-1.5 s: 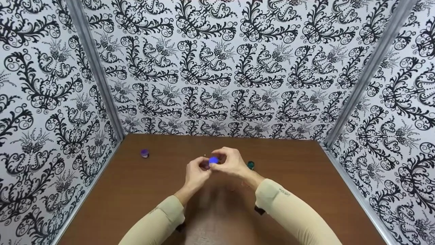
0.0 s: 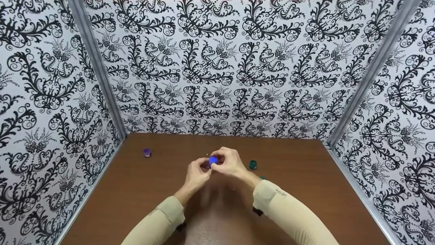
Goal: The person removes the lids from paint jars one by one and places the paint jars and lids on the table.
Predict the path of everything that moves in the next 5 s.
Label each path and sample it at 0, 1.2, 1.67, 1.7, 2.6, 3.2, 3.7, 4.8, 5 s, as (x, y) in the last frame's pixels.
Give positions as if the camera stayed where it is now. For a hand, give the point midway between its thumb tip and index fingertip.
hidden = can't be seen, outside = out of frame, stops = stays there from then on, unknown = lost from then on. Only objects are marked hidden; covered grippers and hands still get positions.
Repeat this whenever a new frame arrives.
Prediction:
blue paint jar: (211, 164) (203, 158) (199, 158) (200, 158) (200, 162) stops
blue jar lid: (213, 160) (217, 161) (217, 172) (217, 172) (218, 183) (216, 185) stops
left hand: (214, 168) (206, 161) (202, 161) (203, 161) (204, 165) (203, 166) (203, 167) (184, 160) (177, 159)
right hand: (212, 163) (217, 164) (218, 175) (218, 176) (218, 187) (217, 190) (216, 191) (208, 176) (204, 173)

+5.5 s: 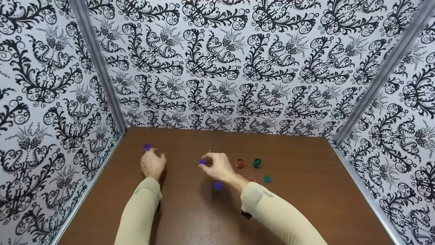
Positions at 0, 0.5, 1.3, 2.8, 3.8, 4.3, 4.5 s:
purple paint jar: (148, 149) (148, 150) (149, 148) (156, 149) (179, 150) (190, 157) (194, 159)
purple jar lid: (147, 146) (147, 146) (149, 146) (156, 145) (180, 147) (191, 153) (196, 156)
left hand: (161, 153) (150, 153) (151, 152) (158, 149) (182, 151) (194, 157) (195, 161)

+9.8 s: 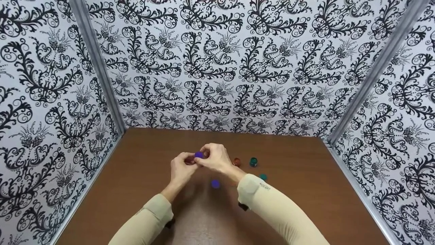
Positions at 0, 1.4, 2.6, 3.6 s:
purple paint jar: (197, 159) (192, 155) (186, 157) (183, 160)
purple jar lid: (199, 155) (200, 156) (199, 181) (197, 184)
left hand: (201, 161) (196, 158) (188, 159) (186, 161)
right hand: (199, 158) (201, 159) (199, 185) (198, 188)

